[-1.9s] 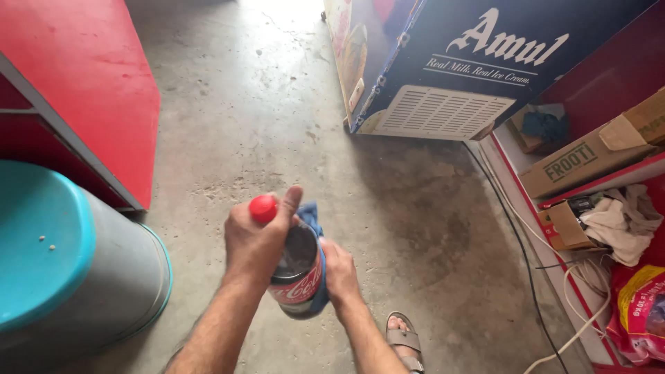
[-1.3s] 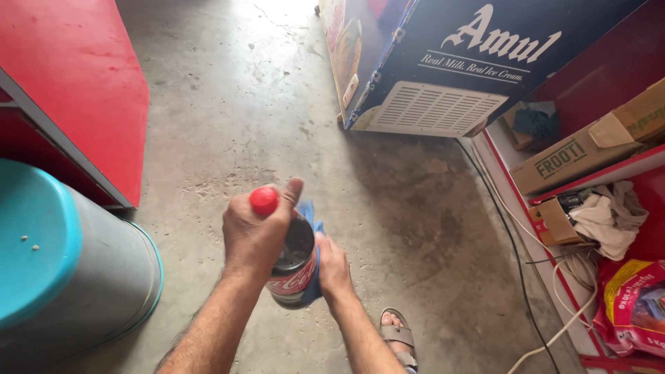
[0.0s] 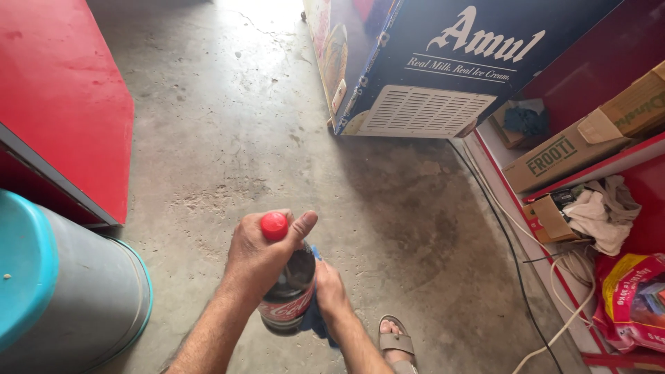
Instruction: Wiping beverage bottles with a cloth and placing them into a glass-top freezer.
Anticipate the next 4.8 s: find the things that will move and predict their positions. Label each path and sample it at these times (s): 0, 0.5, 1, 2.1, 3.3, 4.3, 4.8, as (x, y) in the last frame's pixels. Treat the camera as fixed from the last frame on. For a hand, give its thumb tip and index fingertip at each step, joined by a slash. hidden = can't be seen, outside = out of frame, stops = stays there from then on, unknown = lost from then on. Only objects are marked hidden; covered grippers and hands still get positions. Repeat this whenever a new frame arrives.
large Coca-Cola bottle with red cap: (288, 283) (286, 273) (284, 269) (293, 275) (308, 233) (296, 236) (305, 266)
blue cloth: (315, 301) (307, 276) (300, 227) (303, 324) (365, 176) (273, 210) (279, 207)
left hand: (314, 216)/(292, 248) (303, 205)/(286, 238) (302, 205)/(286, 239) (314, 191)/(294, 222) (328, 223)/(307, 197) (309, 228)/(305, 205) (312, 242)/(303, 233)
right hand: (314, 256)/(295, 258) (317, 252)/(299, 253) (311, 229)/(301, 227) (325, 273)/(300, 288) (376, 181)/(349, 193) (292, 186)/(334, 157) (278, 165)/(326, 114)

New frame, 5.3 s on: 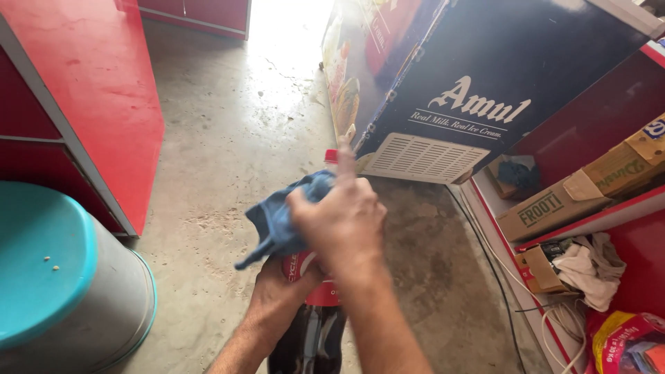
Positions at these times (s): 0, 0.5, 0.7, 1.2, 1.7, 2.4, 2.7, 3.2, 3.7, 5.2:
large Coca-Cola bottle with red cap: (314, 280) (307, 267) (287, 250) (292, 263) (286, 240) (296, 246) (308, 260) (308, 267) (310, 274) (300, 246)
blue cloth: (283, 220) (303, 218) (276, 240) (287, 232) (279, 288) (281, 311) (287, 299) (304, 283) (297, 276) (285, 253)
left hand: (327, 265)/(317, 247) (291, 243)/(303, 233) (279, 245)/(289, 232) (256, 231)/(274, 223) (275, 221)/(280, 209) (285, 219)/(299, 216) (276, 235)/(315, 240) (292, 244)/(311, 242) (286, 260)/(302, 255) (297, 244)/(299, 233)
right hand: (299, 197)/(348, 141) (344, 214)/(321, 212) (287, 245)/(325, 205) (336, 223)/(309, 223) (320, 278)/(297, 278) (289, 308)/(325, 245) (304, 286)/(329, 249) (350, 270)/(331, 259) (330, 247)/(324, 239) (310, 229)/(343, 211)

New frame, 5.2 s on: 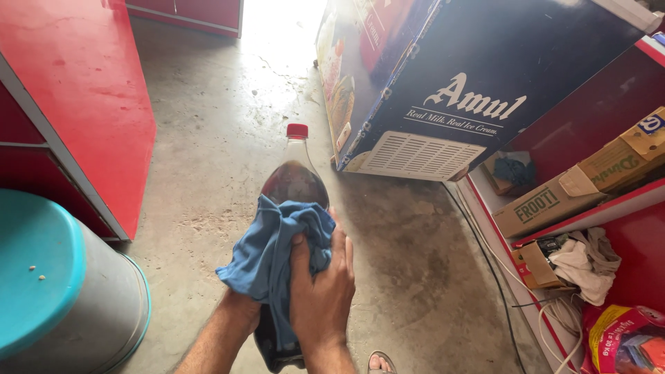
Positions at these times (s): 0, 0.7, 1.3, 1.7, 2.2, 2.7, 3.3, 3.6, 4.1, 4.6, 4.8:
large Coca-Cola bottle with red cap: (292, 247) (288, 233) (288, 234) (287, 242) (290, 245) (299, 257) (304, 264) (311, 273) (311, 281) (305, 271) (311, 260)
blue cloth: (274, 255) (273, 271) (295, 270) (321, 283) (327, 296) (332, 268) (340, 275) (363, 260) (366, 264) (352, 229) (362, 234)
left hand: (289, 245)/(292, 233) (289, 220)/(289, 212) (278, 216)/(277, 208) (278, 218)/(279, 212) (273, 219)/(280, 213) (288, 230)/(292, 219) (291, 233)/(299, 226) (286, 237)/(313, 251) (290, 236)/(307, 255) (271, 214)/(307, 237) (278, 221)/(293, 241)
right hand: (300, 229)/(334, 210) (314, 254)/(309, 255) (341, 257)/(341, 256) (331, 262)/(316, 255) (341, 270)/(336, 252) (338, 218)/(343, 202) (343, 206)/(345, 208) (346, 181)/(347, 192) (332, 182)/(348, 190) (319, 191)/(339, 201) (336, 200)/(353, 202)

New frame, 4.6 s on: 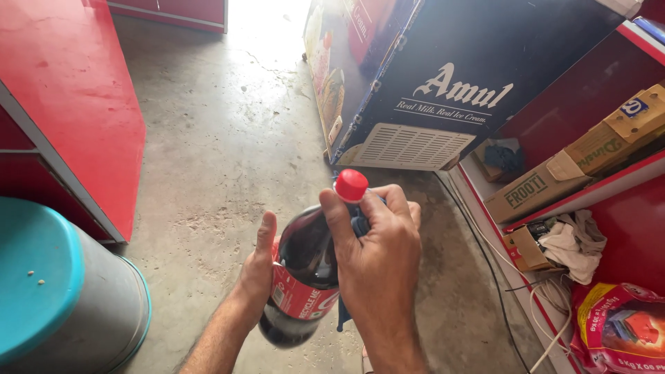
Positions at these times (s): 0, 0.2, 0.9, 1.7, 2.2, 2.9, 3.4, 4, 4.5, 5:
large Coca-Cola bottle with red cap: (308, 275) (313, 263) (309, 262) (306, 256) (303, 259) (290, 263) (285, 254) (271, 255) (281, 256) (279, 258)
blue cloth: (355, 234) (366, 238) (361, 239) (360, 232) (359, 236) (343, 236) (342, 227) (322, 227) (337, 229) (330, 237)
left hand: (268, 219)/(306, 237) (276, 224)/(291, 242) (272, 262)/(295, 276) (269, 258)/(286, 270) (263, 259)/(286, 271) (255, 260)/(291, 268) (256, 248)/(295, 257) (243, 254)/(279, 256) (241, 261)/(274, 260) (248, 262)/(281, 260)
right hand: (320, 197)/(339, 204) (338, 205)/(354, 205) (319, 212)/(345, 196) (328, 195)/(343, 193) (307, 219)/(335, 195) (287, 212)/(311, 198) (281, 203)/(310, 187) (270, 201)/(297, 196) (290, 200)/(318, 191) (279, 207)/(320, 203)

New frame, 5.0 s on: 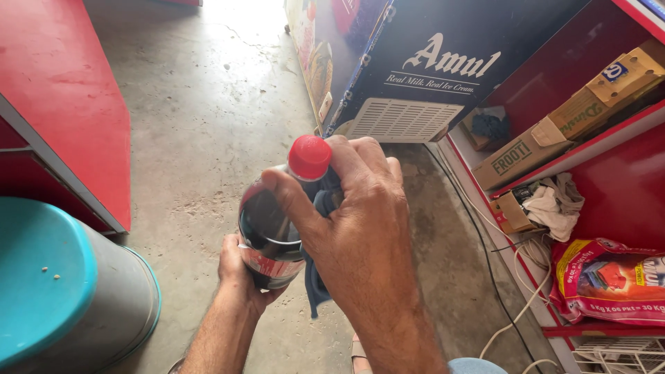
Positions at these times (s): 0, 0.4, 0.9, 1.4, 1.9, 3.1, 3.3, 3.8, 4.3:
large Coca-Cola bottle with red cap: (273, 231) (278, 229) (280, 225) (278, 215) (271, 214) (270, 203) (268, 195) (317, 122) (383, 4)
blue cloth: (325, 206) (327, 247) (323, 238) (313, 212) (301, 169) (346, 72) outside hidden hidden
left hand: (242, 237)/(276, 233) (241, 236)/(273, 233) (238, 234)/(267, 236) (244, 232)/(275, 227) (245, 234)/(276, 235) (218, 253)/(249, 242) (215, 238)/(261, 231) (247, 190)/(307, 208) (292, 106)/(341, 133)
right hand: (270, 176)/(313, 170) (271, 184)/(322, 153) (284, 166)/(327, 162) (281, 153)/(314, 147) (264, 141)/(292, 138) (264, 50)/(302, 33) outside unknown

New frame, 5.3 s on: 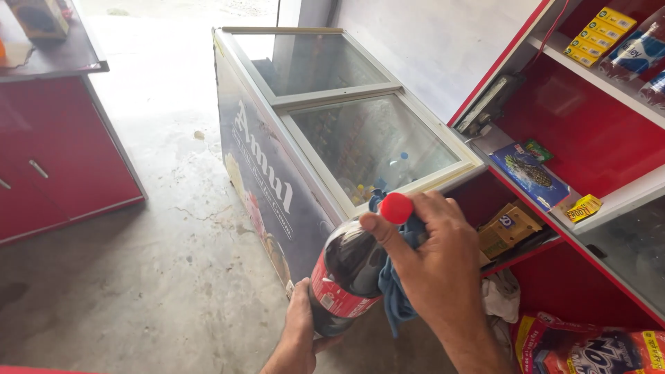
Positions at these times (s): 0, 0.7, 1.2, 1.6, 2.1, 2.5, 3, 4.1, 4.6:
large Coca-Cola bottle with red cap: (348, 275) (378, 164) (371, 131) (365, 128) (376, 123) (383, 127) (393, 132) (359, 108) (359, 110)
blue cloth: (397, 272) (416, 132) (395, 92) (381, 92) (395, 116) (397, 137) (409, 143) (368, 116) (367, 117)
left hand: (303, 282)/(322, 288) (331, 180)/(345, 192) (342, 144)/(343, 163) (341, 141)/(339, 169) (365, 113)/(373, 124) (407, 89)/(413, 110) (414, 87)/(422, 108) (384, 80)/(391, 95) (384, 88)/(392, 99)
right hand: (360, 222)/(389, 214) (402, 94)/(421, 105) (386, 62)/(407, 73) (375, 65)/(397, 74) (396, 82)/(412, 96) (405, 101)/(419, 106) (411, 105)/(427, 110) (387, 88)/(397, 94) (387, 91)/(397, 98)

